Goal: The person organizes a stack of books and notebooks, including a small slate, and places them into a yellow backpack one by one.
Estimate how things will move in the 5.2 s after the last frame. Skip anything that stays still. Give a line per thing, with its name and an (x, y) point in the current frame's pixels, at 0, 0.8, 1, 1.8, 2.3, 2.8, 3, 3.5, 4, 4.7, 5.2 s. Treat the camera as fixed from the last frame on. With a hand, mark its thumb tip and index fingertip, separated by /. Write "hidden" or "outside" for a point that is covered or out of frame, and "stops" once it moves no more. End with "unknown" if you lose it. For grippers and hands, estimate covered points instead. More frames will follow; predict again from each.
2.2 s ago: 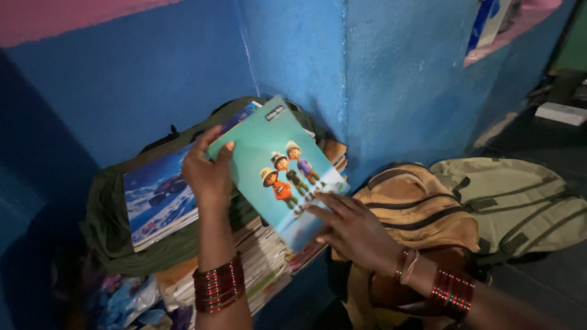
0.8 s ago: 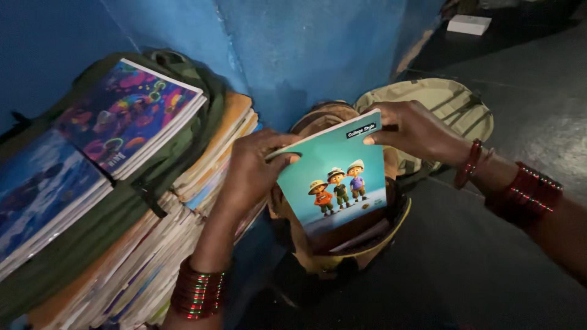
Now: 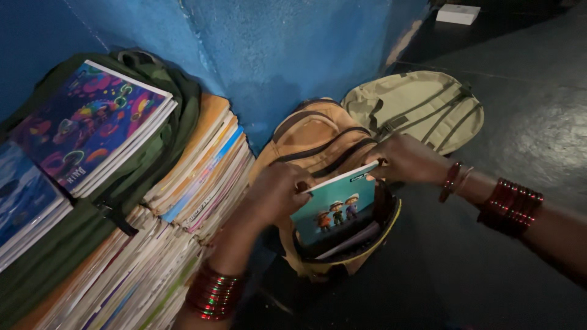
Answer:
teal notebook with three cartoon children: (337, 209) (345, 225) (346, 227) (348, 224) (345, 227) (345, 230) (346, 229) (348, 230) (354, 233) (356, 239) hidden
left hand: (308, 196)/(312, 187) (316, 228)/(320, 221) (320, 227)/(323, 224) (325, 222)/(321, 226) (325, 231)/(324, 232) (321, 237)/(320, 237) (325, 234)/(325, 234) (325, 239)/(323, 239) (332, 247)/(331, 248) (330, 252)/(329, 249) (332, 247)/(330, 244)
right hand: (369, 176)/(365, 164) (379, 198)/(369, 201) (377, 201)/(374, 200) (369, 203)/(371, 201) (359, 206)/(349, 200) (357, 212)/(349, 203) (352, 207)/(340, 193) (356, 210)/(352, 205) (360, 212)/(352, 205) (368, 216)/(362, 209) (366, 223)/(354, 212)

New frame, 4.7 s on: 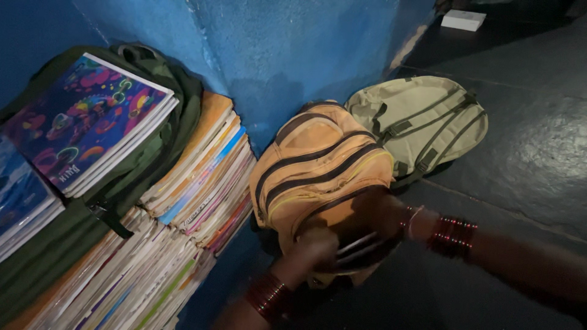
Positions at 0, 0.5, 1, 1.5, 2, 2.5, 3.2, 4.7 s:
colorful chameleon notebook: (88, 119) (88, 119) (88, 119) (88, 119) (91, 113) (16, 132) hidden (83, 122)
left hand: (329, 256)/(327, 254) (331, 251)/(328, 248) (264, 166)/(248, 163) (130, 151)/(92, 136) (114, 152)/(114, 156) (91, 148)/(59, 125) unknown
right hand: (369, 221)/(363, 214) (367, 229)/(355, 217) (309, 192)/(296, 187) (232, 194)/(217, 187) (175, 203)/(148, 178) (51, 252)/(32, 84) unknown

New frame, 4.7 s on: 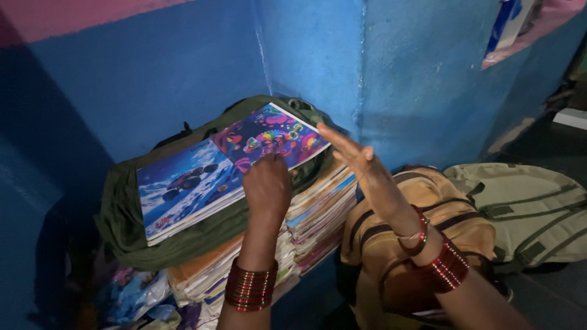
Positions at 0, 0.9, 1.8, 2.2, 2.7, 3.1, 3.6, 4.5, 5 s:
colorful chameleon notebook: (271, 140) (305, 175) (317, 166) (332, 163) (361, 171) (387, 180) (417, 194) (441, 224) (438, 242)
left hand: (284, 165)/(279, 166) (298, 173)/(284, 155) (277, 147)/(271, 129) (300, 141)/(299, 132) (333, 156)/(328, 155) (361, 164)/(355, 157) (394, 172)/(390, 164) (414, 221)/(404, 210) (415, 241)/(412, 222)
right hand: (372, 150)/(324, 128) (346, 170)/(334, 159) (352, 174)/(343, 159) (365, 164)/(357, 153) (395, 164)/(389, 149) (421, 176)/(413, 163) (451, 189)/(443, 176) (476, 221)/(467, 215) (473, 234)/(466, 231)

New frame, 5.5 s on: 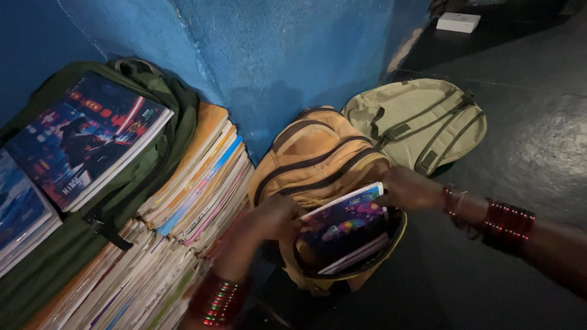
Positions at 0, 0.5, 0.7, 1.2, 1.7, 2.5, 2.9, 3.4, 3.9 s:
colorful chameleon notebook: (341, 223) (343, 233) (340, 238) (340, 240) (344, 229) (347, 236) (348, 239) (349, 242) (341, 256)
left hand: (301, 229)/(301, 224) (310, 243)/(307, 236) (307, 243)/(306, 237) (308, 235)/(307, 230) (325, 254)/(316, 240) (323, 237)/(321, 239) (326, 242)/(325, 245) (328, 245)/(327, 246) (298, 196)/(296, 197)
right hand: (373, 199)/(377, 198) (376, 209)/(372, 207) (377, 211)/(375, 216) (380, 205)/(366, 212) (368, 224)/(355, 209) (368, 224)/(369, 226) (368, 228)/(372, 228) (364, 229)/(369, 228) (351, 230)/(349, 223)

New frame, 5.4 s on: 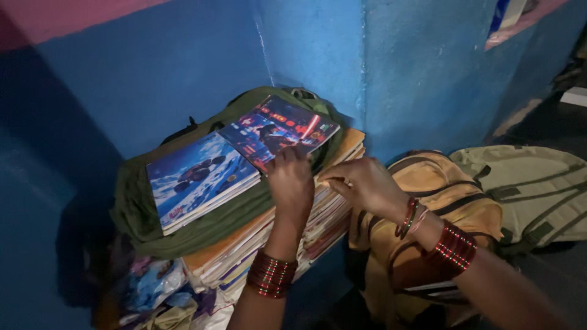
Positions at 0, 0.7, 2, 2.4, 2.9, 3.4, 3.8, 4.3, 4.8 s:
dark notebook with neon samurai cover: (279, 132) (292, 144) (312, 166) (346, 173) (402, 202) (444, 233) (442, 249) (437, 265) (434, 272)
left hand: (306, 156)/(299, 155) (329, 166)/(321, 170) (286, 178)/(250, 138) (311, 174)/(296, 135) (369, 189)/(352, 190) (410, 233)/(409, 226) (409, 249)/(410, 242) (406, 268)/(401, 260) (396, 277)/(393, 274)
right hand: (328, 186)/(322, 179) (346, 167)/(335, 156) (361, 184)/(351, 168) (380, 176)/(373, 173) (441, 181)/(431, 176) (483, 224)/(487, 216) (479, 237)/(478, 223) (475, 253)/(466, 250) (471, 263)/(466, 262)

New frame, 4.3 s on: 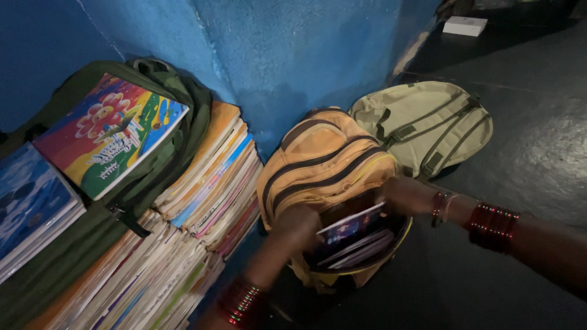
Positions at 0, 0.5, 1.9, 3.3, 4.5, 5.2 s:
dark notebook with neon samurai cover: (350, 229) (351, 234) (348, 235) (357, 240) (348, 223) (341, 226)
left hand: (318, 244)/(313, 237) (316, 250)/(313, 247) (321, 246)/(319, 248) (355, 271)/(322, 241) (361, 260)/(322, 241) (348, 263)/(310, 253)
right hand: (383, 205)/(375, 205) (380, 217)/(377, 216) (368, 223)/(363, 220) (381, 235)/(361, 207) (377, 221)/(385, 200) (375, 217)/(381, 213)

